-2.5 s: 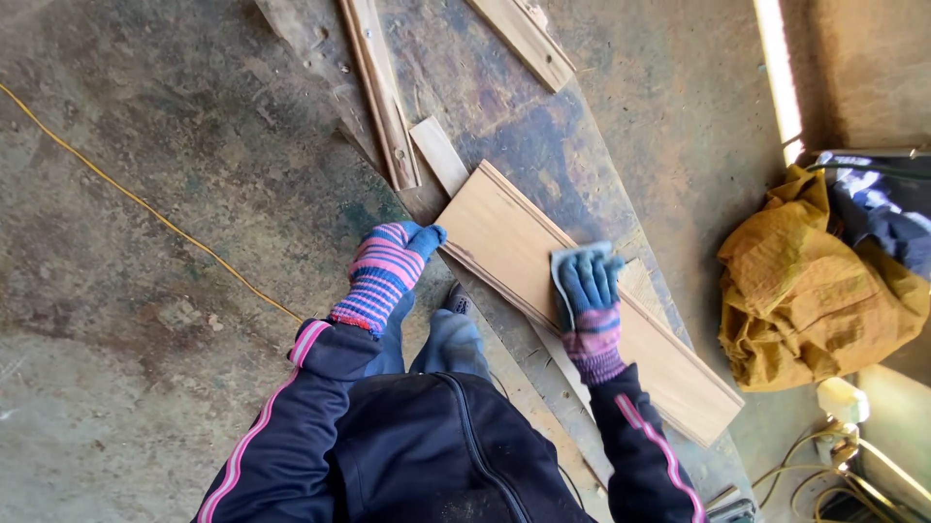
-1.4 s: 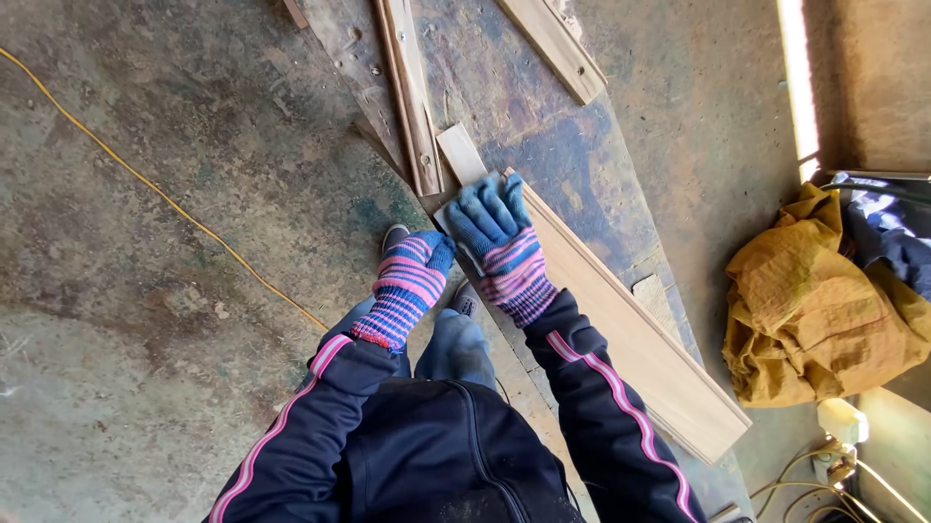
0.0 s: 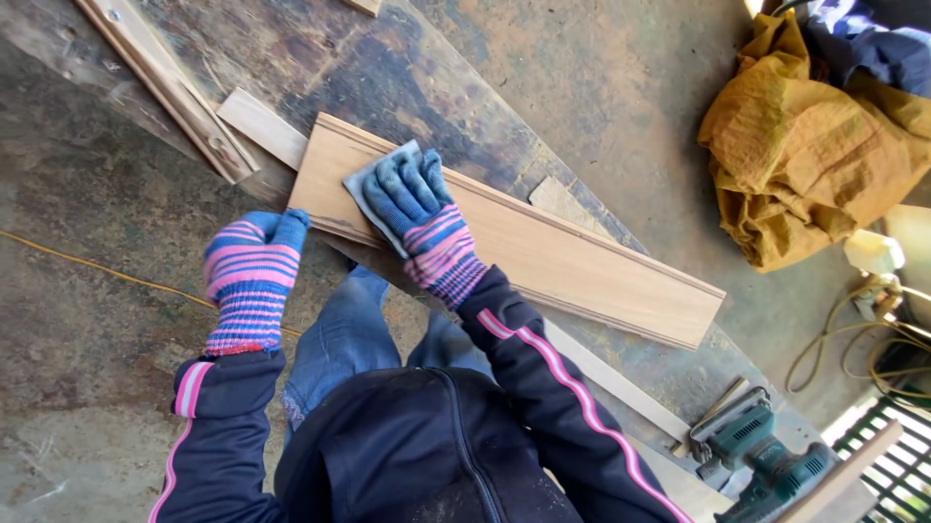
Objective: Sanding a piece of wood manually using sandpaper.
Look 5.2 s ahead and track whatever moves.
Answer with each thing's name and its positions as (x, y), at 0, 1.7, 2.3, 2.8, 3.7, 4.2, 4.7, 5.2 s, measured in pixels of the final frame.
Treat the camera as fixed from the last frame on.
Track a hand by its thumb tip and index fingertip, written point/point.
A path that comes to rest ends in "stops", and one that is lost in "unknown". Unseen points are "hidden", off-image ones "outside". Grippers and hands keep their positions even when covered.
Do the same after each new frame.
folded gray-blue sandpaper: (384, 189) (597, 303) (584, 313) (652, 320) (623, 276) (694, 288) (640, 308) (539, 275)
left hand: (299, 213)/(282, 227) (478, 189)/(441, 138) (478, 190)/(440, 139) (482, 191)/(444, 143) (475, 193)/(443, 135) (478, 186)/(443, 132) (482, 186)/(445, 134) (478, 199)/(459, 149)
right hand: (401, 242)/(377, 187) (593, 301)/(583, 288) (579, 330)/(566, 312) (634, 335)/(627, 314) (578, 307)/(615, 264) (657, 291)/(676, 263) (611, 321)/(615, 288) (537, 308)/(529, 274)

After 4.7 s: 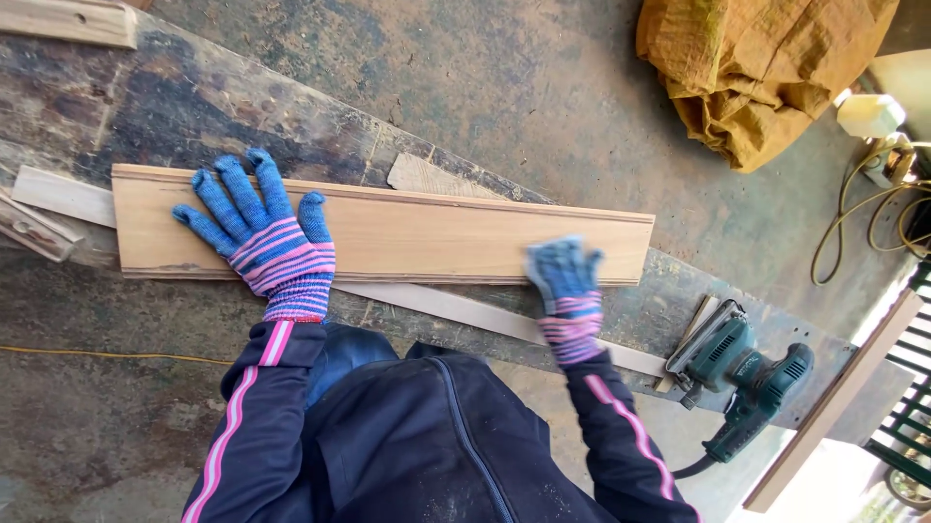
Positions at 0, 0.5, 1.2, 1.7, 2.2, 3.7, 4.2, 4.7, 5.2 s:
wide grooved wooden board: (390, 235) (396, 236) (412, 235) (405, 237) (405, 233) (477, 236) (473, 241) (450, 244) (464, 245)
folded gray-blue sandpaper: (554, 263) (437, 259) (502, 269) (455, 266) (505, 263) (559, 263) (630, 226) (598, 223) (416, 286)
left hand: (322, 192)/(254, 153) (329, 205)/(274, 163) (410, 200)/(356, 151) (409, 199)/(352, 154) (408, 199)/(354, 157) (394, 267)/(418, 206) (391, 271)/(418, 208) (379, 241)/(366, 158) (312, 284)/(276, 161)
right hand: (531, 284)/(520, 250) (447, 293)/(424, 261) (513, 297)/(488, 277) (478, 293)/(459, 273) (515, 290)/(500, 266) (539, 270)/(577, 261) (591, 230)/(621, 206) (562, 245)/(577, 217) (415, 312)/(407, 276)

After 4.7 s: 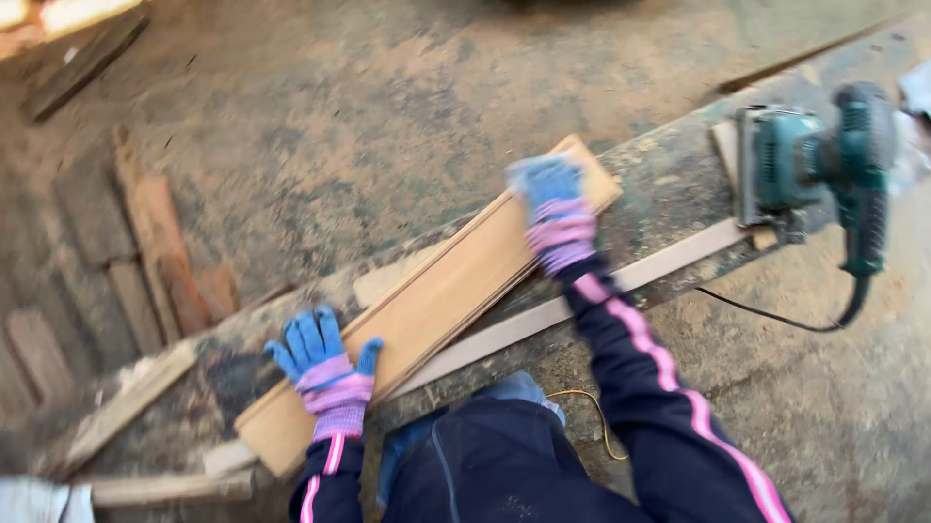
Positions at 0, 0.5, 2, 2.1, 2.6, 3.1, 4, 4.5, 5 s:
wide grooved wooden board: (433, 305) (438, 299) (377, 422) (391, 397) (433, 330) (427, 324) (426, 327) (421, 329) (418, 339)
folded gray-blue sandpaper: (541, 179) (438, 350) (397, 451) (419, 438) (634, 366) (557, 199) (408, 370) (402, 372) (406, 366)
left hand: (385, 346)/(331, 309) (365, 407)/(294, 355) outside outside/(328, 506) (358, 428)/(332, 400) (353, 403)/(296, 396) stops
right hand: (531, 219)/(523, 189) (453, 368)/(427, 349) (405, 429)/(383, 423) (438, 426)/(414, 419) (595, 336)/(586, 320) (543, 220)/(539, 192) (430, 368)/(395, 362) (425, 379)/(390, 357) (422, 364)/(395, 344)

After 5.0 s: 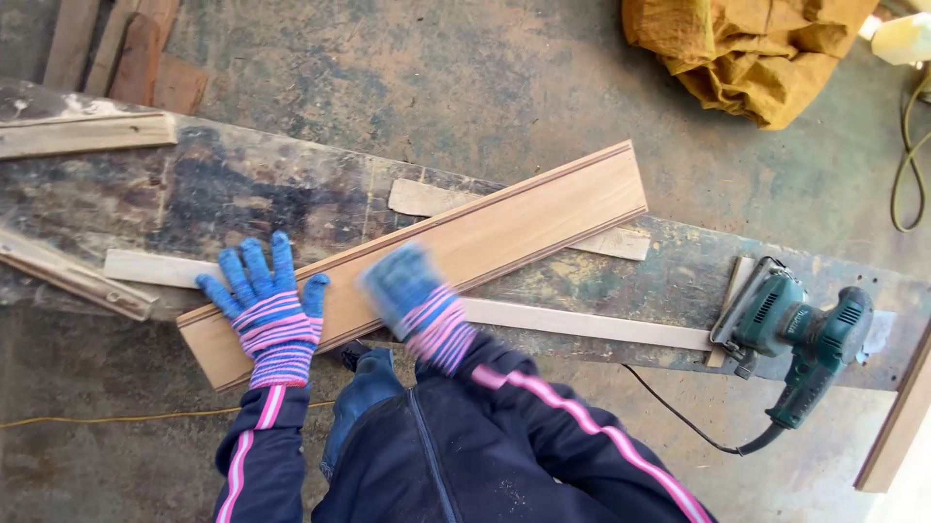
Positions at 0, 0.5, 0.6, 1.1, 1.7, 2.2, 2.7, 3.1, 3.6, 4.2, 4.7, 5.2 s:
wide grooved wooden board: (422, 261) (423, 261) (424, 262) (425, 263) (423, 262) (424, 262) (442, 257) (463, 258) (464, 243) (458, 251) (466, 246) (456, 243)
folded gray-blue sandpaper: (396, 279) (513, 205) (408, 261) (511, 229) (471, 287) (496, 271) (598, 210) (473, 259) (596, 214) (456, 275) (620, 198) (452, 257)
left hand: (325, 280)/(278, 236) (328, 282)/(282, 238) (328, 282)/(283, 238) (330, 281)/(283, 236) (328, 282)/(281, 239) (328, 283)/(281, 240) (351, 297)/(335, 243) (362, 311)/(361, 254) (364, 307)/(363, 245) stops
right hand: (411, 287)/(399, 253) (498, 224)/(504, 189) (414, 275)/(405, 237) (498, 250)/(497, 214) (478, 301)/(468, 264) (507, 282)/(497, 248) (559, 208)/(598, 184) (432, 247)/(483, 233) (555, 191)/(601, 194) (415, 269)/(463, 243) (577, 187)/(619, 177) (422, 256)/(456, 230)

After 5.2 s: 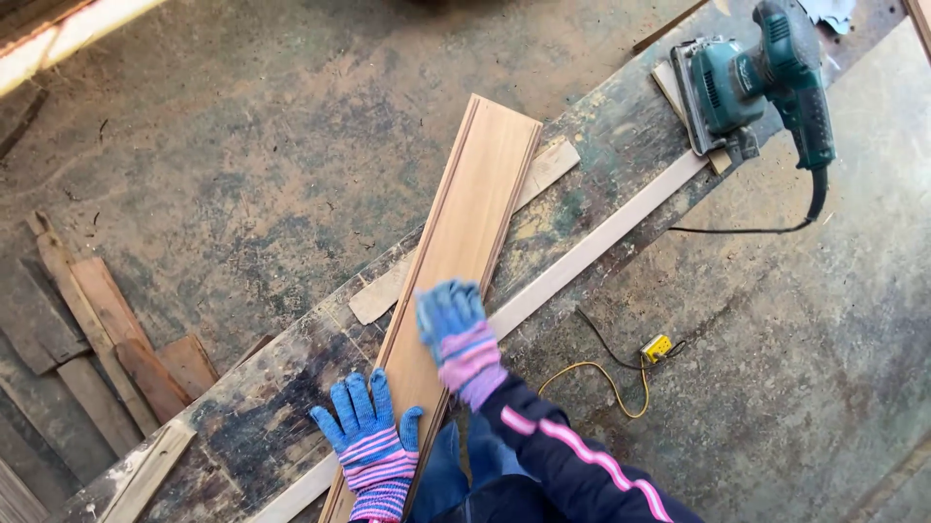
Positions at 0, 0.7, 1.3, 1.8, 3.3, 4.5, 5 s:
folded gray-blue sandpaper: (447, 309) (402, 338) (500, 130) (456, 282) (436, 324) (496, 159) (423, 341)
right hand: (427, 330)/(429, 289) (390, 358)/(380, 316) (471, 155)/(479, 119) (442, 301)/(435, 262) (433, 337)/(421, 299) (490, 173)/(484, 154) (433, 354)/(402, 335)

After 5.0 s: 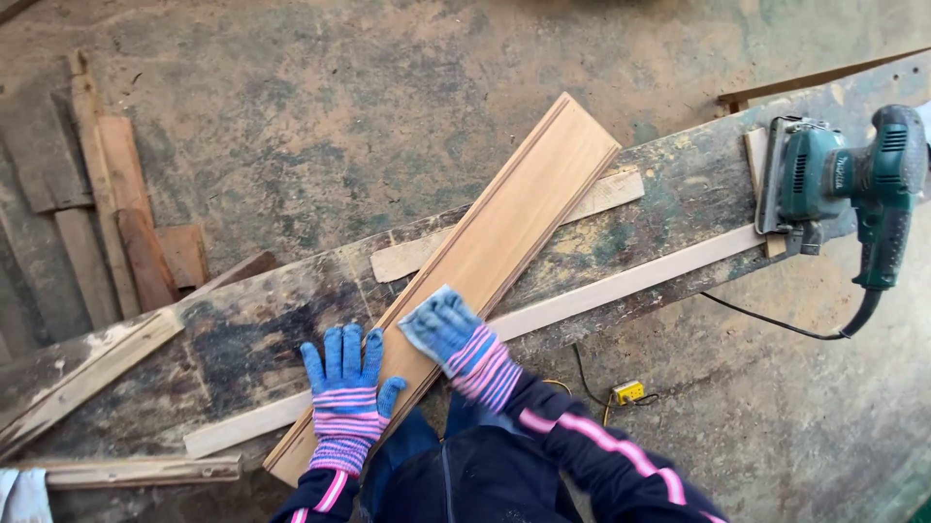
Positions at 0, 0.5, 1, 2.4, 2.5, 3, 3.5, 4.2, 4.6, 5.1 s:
wide grooved wooden board: (454, 283) (437, 311) (452, 293) (453, 298) (448, 302) (456, 293) (441, 287) (444, 283) (444, 286) (453, 291)
folded gray-blue sandpaper: (433, 320) (493, 237) (460, 301) (382, 365) (448, 274) (418, 342) (523, 277) (576, 172) (473, 270) (438, 325)
left hand: (404, 382)/(372, 331) (333, 442)/(255, 456) (333, 441)/(340, 439) (319, 450)/(329, 457) (317, 452)/(327, 457) (320, 439)/(331, 439) (310, 439)/(318, 445) (308, 445)/(319, 448) (302, 451)/(312, 454) (380, 371)/(320, 349)
right hand: (438, 335)/(416, 308) (487, 271)/(471, 234) (453, 329)/(428, 304) (418, 372)/(374, 388) (487, 303)/(433, 304) (429, 370)/(396, 350) (497, 301)/(487, 268) (541, 195)/(539, 161) (478, 295)/(450, 269) (436, 351)/(411, 320)

